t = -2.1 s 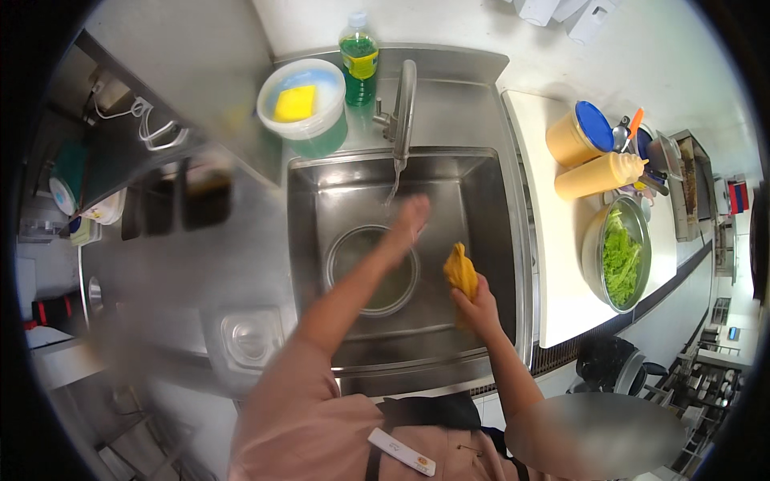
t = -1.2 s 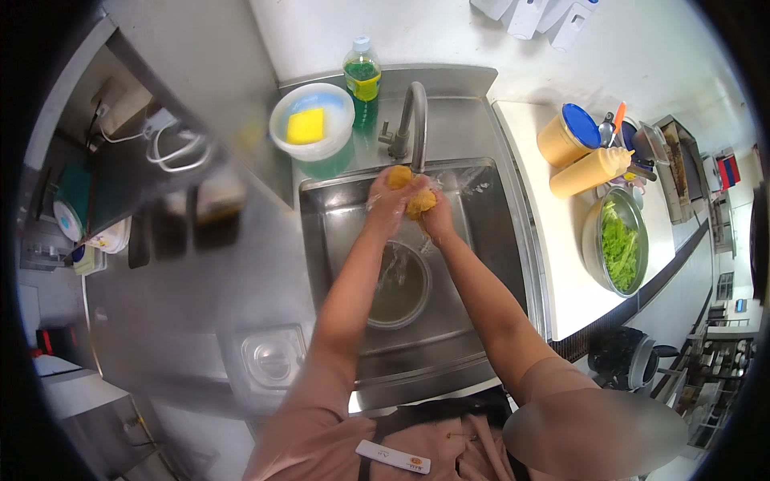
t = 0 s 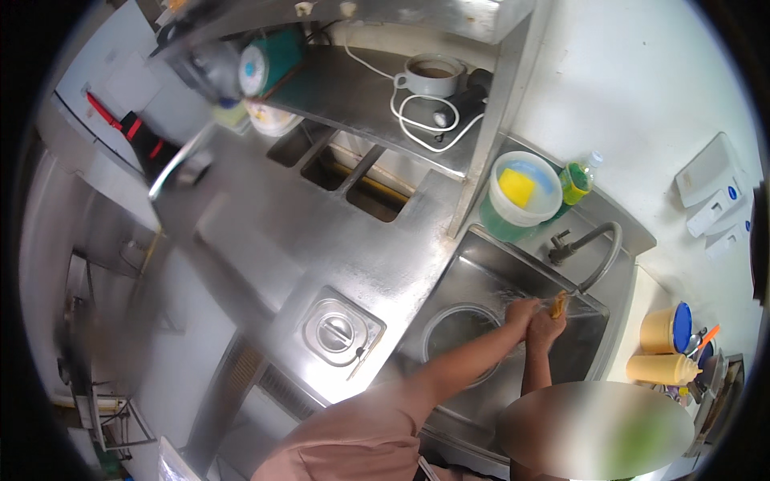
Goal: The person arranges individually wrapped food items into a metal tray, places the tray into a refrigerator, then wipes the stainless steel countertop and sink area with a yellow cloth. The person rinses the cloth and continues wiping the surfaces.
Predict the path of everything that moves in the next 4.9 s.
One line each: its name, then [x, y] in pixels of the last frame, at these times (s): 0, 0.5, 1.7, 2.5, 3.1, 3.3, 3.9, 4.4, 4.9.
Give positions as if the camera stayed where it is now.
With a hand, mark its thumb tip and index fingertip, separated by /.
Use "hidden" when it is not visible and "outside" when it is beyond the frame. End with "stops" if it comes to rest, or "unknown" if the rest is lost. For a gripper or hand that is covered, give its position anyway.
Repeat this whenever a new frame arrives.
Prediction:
yellow cloth: [558, 307] [531, 302] hidden hidden [518, 401] [516, 465] outside outside outside
left hand: [537, 300]/[535, 303] [541, 295]/[539, 287] [504, 377]/[499, 380] [500, 317]/[498, 310] [529, 222]/[546, 218] [552, 315]/[562, 294] outside outside outside
right hand: [547, 312]/[550, 304] [550, 307]/[534, 299] [472, 383]/[476, 380] [467, 393]/[466, 387] [523, 402]/[534, 393] [542, 441]/[545, 438] unknown

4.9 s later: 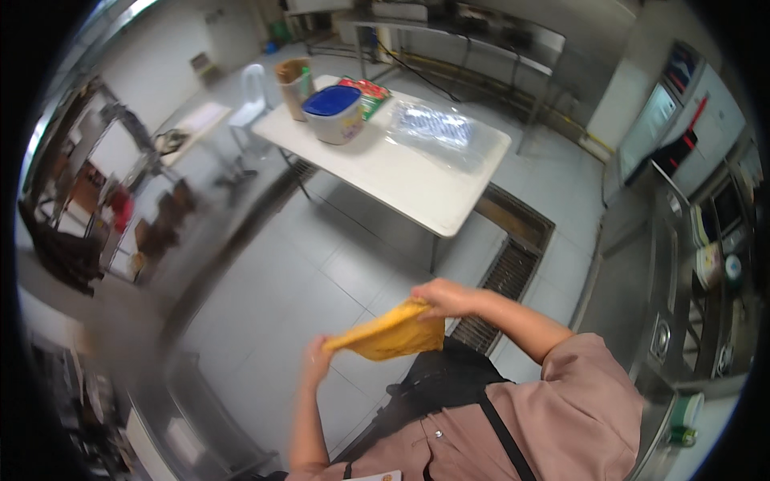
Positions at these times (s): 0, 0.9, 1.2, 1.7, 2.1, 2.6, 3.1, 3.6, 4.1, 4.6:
yellow cloth: [387, 333] [400, 185] [389, 181] [347, 178] [447, 213] [284, 149] [376, 183] [279, 132] [285, 118] [301, 158]
left hand: [334, 348]/[335, 340] [396, 189]/[391, 175] [399, 165]/[377, 160] [349, 175]/[338, 168] [450, 219]/[454, 207] [286, 144]/[278, 139] [368, 198]/[376, 180] [279, 129]/[278, 122] [289, 116]/[288, 112] [296, 172]/[299, 163]
right hand: [417, 321]/[414, 302] [481, 189]/[495, 200] [482, 188]/[493, 206] [484, 189]/[489, 205] [487, 189]/[497, 204] [506, 200]/[516, 213] [513, 205]/[519, 221] [446, 246]/[445, 258] [401, 230]/[393, 217] [371, 198]/[372, 215]

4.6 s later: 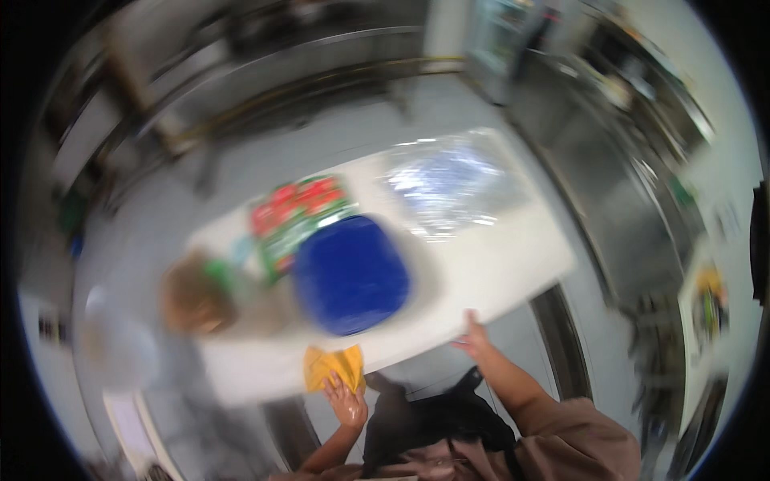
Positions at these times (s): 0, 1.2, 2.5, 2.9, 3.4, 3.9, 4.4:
yellow cloth: [333, 367] [598, 242] [638, 160] [579, 83] [629, 153] [624, 140] [603, 131]
left hand: [361, 386]/[340, 374] [595, 227]/[597, 233] [639, 165]/[640, 163] [591, 97]/[582, 93] [633, 157]/[635, 158] [621, 141]/[625, 141] [606, 139]/[607, 138]
right hand: [468, 310]/[464, 318] [601, 362]/[600, 364] [664, 114]/[663, 114] [641, 150]/[638, 154] [641, 146]/[641, 149] [641, 142]/[641, 143] [632, 131]/[630, 132]

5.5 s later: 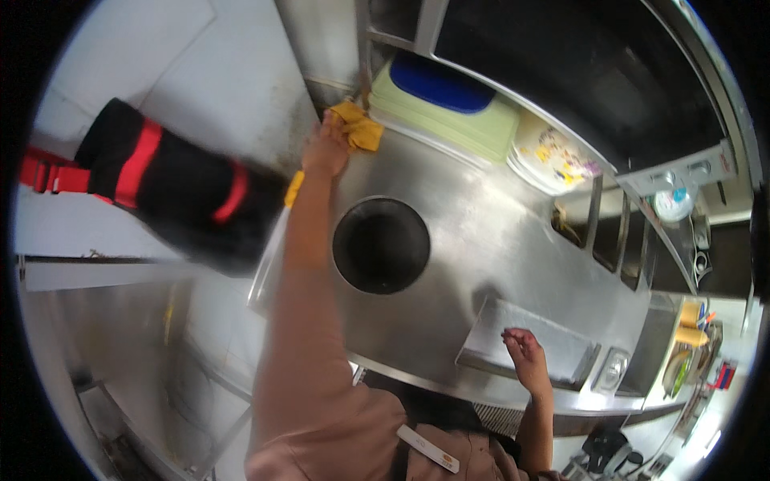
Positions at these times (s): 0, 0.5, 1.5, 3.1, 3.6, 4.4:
yellow cloth: [349, 130] [484, 291] [498, 319] [294, 313] [497, 370] [605, 389]
left hand: [345, 139]/[338, 119] [480, 331]/[495, 313] [516, 335]/[527, 310] [316, 333]/[344, 329] [483, 382]/[505, 379] [600, 399]/[612, 395]
right hand: [509, 343]/[508, 335] [510, 352]/[508, 340] [551, 436]/[550, 430] [446, 456]/[446, 456] [402, 465]/[400, 463] [440, 475]/[431, 474]

